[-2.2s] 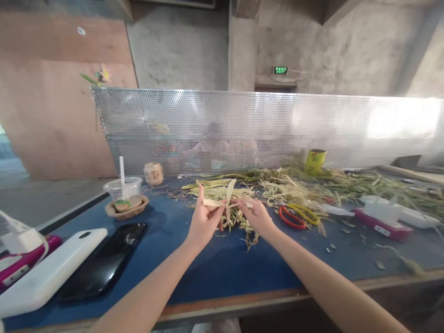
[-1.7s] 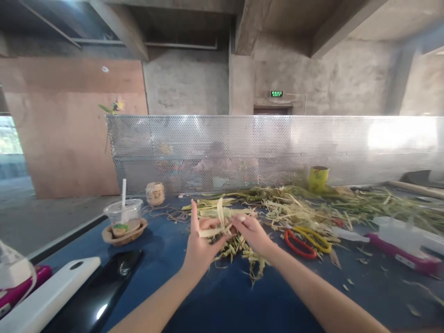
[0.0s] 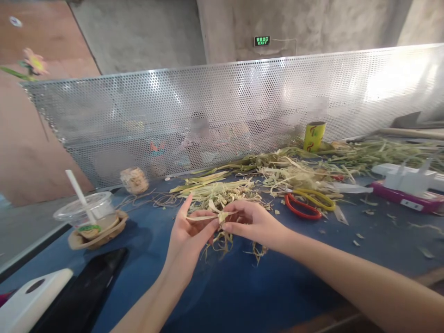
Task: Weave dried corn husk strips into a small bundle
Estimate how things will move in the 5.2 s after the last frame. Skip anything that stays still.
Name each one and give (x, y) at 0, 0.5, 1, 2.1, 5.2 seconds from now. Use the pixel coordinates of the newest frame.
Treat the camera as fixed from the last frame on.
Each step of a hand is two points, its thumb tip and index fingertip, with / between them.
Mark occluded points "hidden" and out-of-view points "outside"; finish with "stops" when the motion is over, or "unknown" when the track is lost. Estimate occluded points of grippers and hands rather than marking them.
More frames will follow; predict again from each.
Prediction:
woven corn husk bundle: (222, 217) (222, 216) (222, 208) (268, 156) hidden
scissors with red and yellow handles: (308, 202) (308, 202) (308, 202) (308, 202) (306, 185)
left hand: (221, 218)/(189, 195) (226, 224)/(189, 192) (186, 219)/(177, 198) (155, 209)/(149, 191) (153, 180)/(151, 171)
right hand: (220, 226)/(223, 220) (225, 214)/(225, 216) (230, 209)/(232, 211) (270, 160)/(265, 160) (286, 169)/(292, 183)

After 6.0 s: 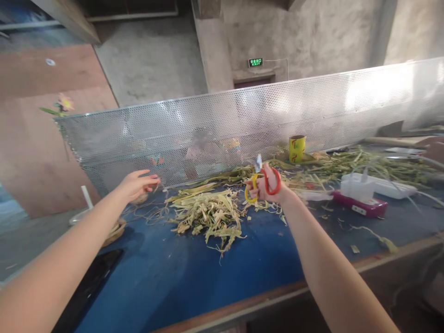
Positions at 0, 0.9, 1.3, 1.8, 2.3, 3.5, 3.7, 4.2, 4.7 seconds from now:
scissors with red and yellow handles: (262, 179) (152, 225) (137, 225) (148, 203) (162, 199) (171, 236) (171, 235) (173, 235) (179, 231)
long strand of brown twine: (157, 199) (134, 213) (124, 214) (129, 210) hidden hidden hidden hidden hidden
left hand: (156, 171)/(157, 168) (139, 197)/(140, 164) (126, 205)/(134, 168) (121, 211)/(110, 179) unknown
right hand: (266, 163)/(247, 179) (168, 202)/(130, 231) (160, 201)/(121, 221) (163, 182)/(140, 201) (172, 181)/(151, 202) (165, 206)/(155, 269) (166, 205)/(156, 266) (168, 205)/(158, 263) (180, 199)/(169, 256)

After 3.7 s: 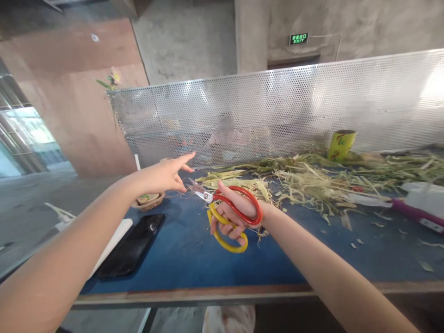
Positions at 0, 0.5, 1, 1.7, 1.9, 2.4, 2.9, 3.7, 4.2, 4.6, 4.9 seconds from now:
scissors with red and yellow handles: (225, 207) (226, 207) (232, 205) (234, 207) (231, 209) (231, 209) (232, 208) (245, 209) (247, 216) stops
short piece of twine: hidden hidden hidden (202, 212) (201, 214) (202, 216) (202, 214) (202, 213) (199, 215) (197, 218) (192, 222)
left hand: (189, 188)/(194, 151) (189, 191)/(196, 153) (188, 188)/(186, 157) (204, 193)/(194, 169) (205, 194)/(193, 170) (205, 196)/(195, 172) (204, 194)/(193, 171) (201, 195)/(194, 181) (200, 194)/(199, 184) (199, 195)/(205, 187) (202, 196)/(206, 187)
right hand: (218, 179)/(212, 231) (220, 179)/(214, 229) (230, 176)/(225, 225) (233, 179)/(228, 223) (231, 179)/(228, 225) (230, 182)/(224, 221) (230, 181)/(228, 222) (228, 193)/(240, 225) (231, 211)/(250, 236) (231, 211)/(244, 237) unknown

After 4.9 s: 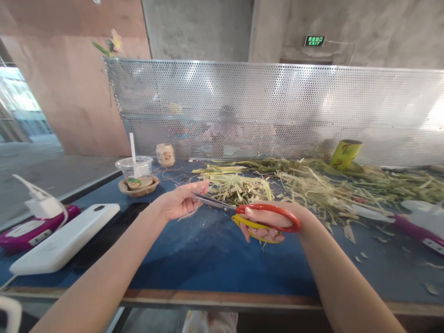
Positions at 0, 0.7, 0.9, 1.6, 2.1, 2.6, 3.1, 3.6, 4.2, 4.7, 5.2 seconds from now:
scissors with red and yellow handles: (252, 218) (252, 219) (251, 218) (253, 218) (255, 217) (265, 201) (266, 197) (265, 188) (260, 187) (261, 186) (258, 189)
long strand of brown twine: (176, 173) (176, 173) (176, 173) (176, 173) (176, 173) (176, 173) (176, 173) (191, 178) (198, 172) (200, 167) (201, 173)
short piece of twine: (188, 216) (186, 219) (185, 219) hidden hidden (202, 228) stops
short piece of twine: hidden hidden hidden hidden (203, 208) (207, 217) stops
left hand: (202, 189)/(207, 180) (206, 193)/(208, 182) (205, 193)/(209, 181) (208, 192)/(210, 182) (209, 195)/(207, 183) (200, 212)/(204, 182) (204, 229)/(199, 187) (191, 177)/(193, 166) (207, 165)/(206, 160) (209, 157)/(207, 152) (213, 165)/(211, 159)

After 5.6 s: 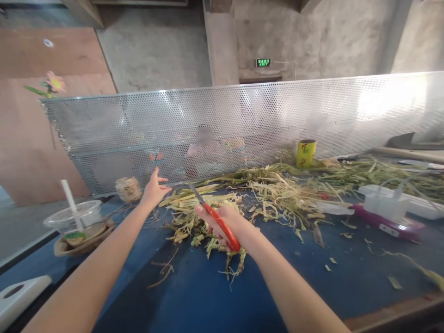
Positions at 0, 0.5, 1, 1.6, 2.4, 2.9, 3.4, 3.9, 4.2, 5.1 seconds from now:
scissors with red and yellow handles: (216, 220) (194, 243) (195, 242) (197, 237) (195, 243) (193, 248) (195, 246) (192, 250) stops
long strand of brown twine: (165, 196) (148, 208) (130, 180) (158, 188) (155, 205) (150, 210) (149, 215) (136, 222) (133, 233) (126, 232)
left hand: (173, 188)/(159, 167) (154, 200)/(131, 171) (124, 160)/(100, 136) (161, 183)/(145, 156) (158, 203)/(135, 171) (152, 203)/(138, 172) (155, 216)/(137, 180) (145, 219)/(130, 178) (146, 228)/(137, 182) (133, 214)/(108, 180)
right hand: (195, 213)/(211, 233) (172, 253)/(200, 244) (175, 249)/(201, 243) (179, 246)/(204, 234) (175, 256)/(203, 240) (170, 258)/(198, 251) (168, 253)/(195, 255) (164, 254)/(196, 259) (167, 250)/(192, 264) (166, 245)/(187, 270)

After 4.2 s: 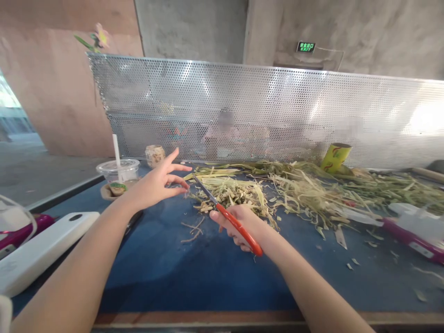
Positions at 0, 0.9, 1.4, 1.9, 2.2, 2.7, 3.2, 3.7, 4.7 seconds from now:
long strand of brown twine: (188, 189) (176, 188) (180, 186) (187, 187) (191, 189) (190, 189) (194, 189) (195, 194) (188, 190)
left hand: (188, 189)/(182, 147) (176, 175)/(156, 139) (183, 177)/(165, 137) (186, 180)/(173, 138) (191, 185)/(182, 142) (191, 184)/(176, 142) (194, 186)/(178, 142) (192, 191)/(176, 142) (190, 184)/(167, 137)
right hand: (210, 211)/(223, 229) (209, 207)/(222, 232) (209, 209)/(218, 243) (209, 211)/(216, 242) (208, 211)/(217, 244) (211, 206)/(219, 236) stops

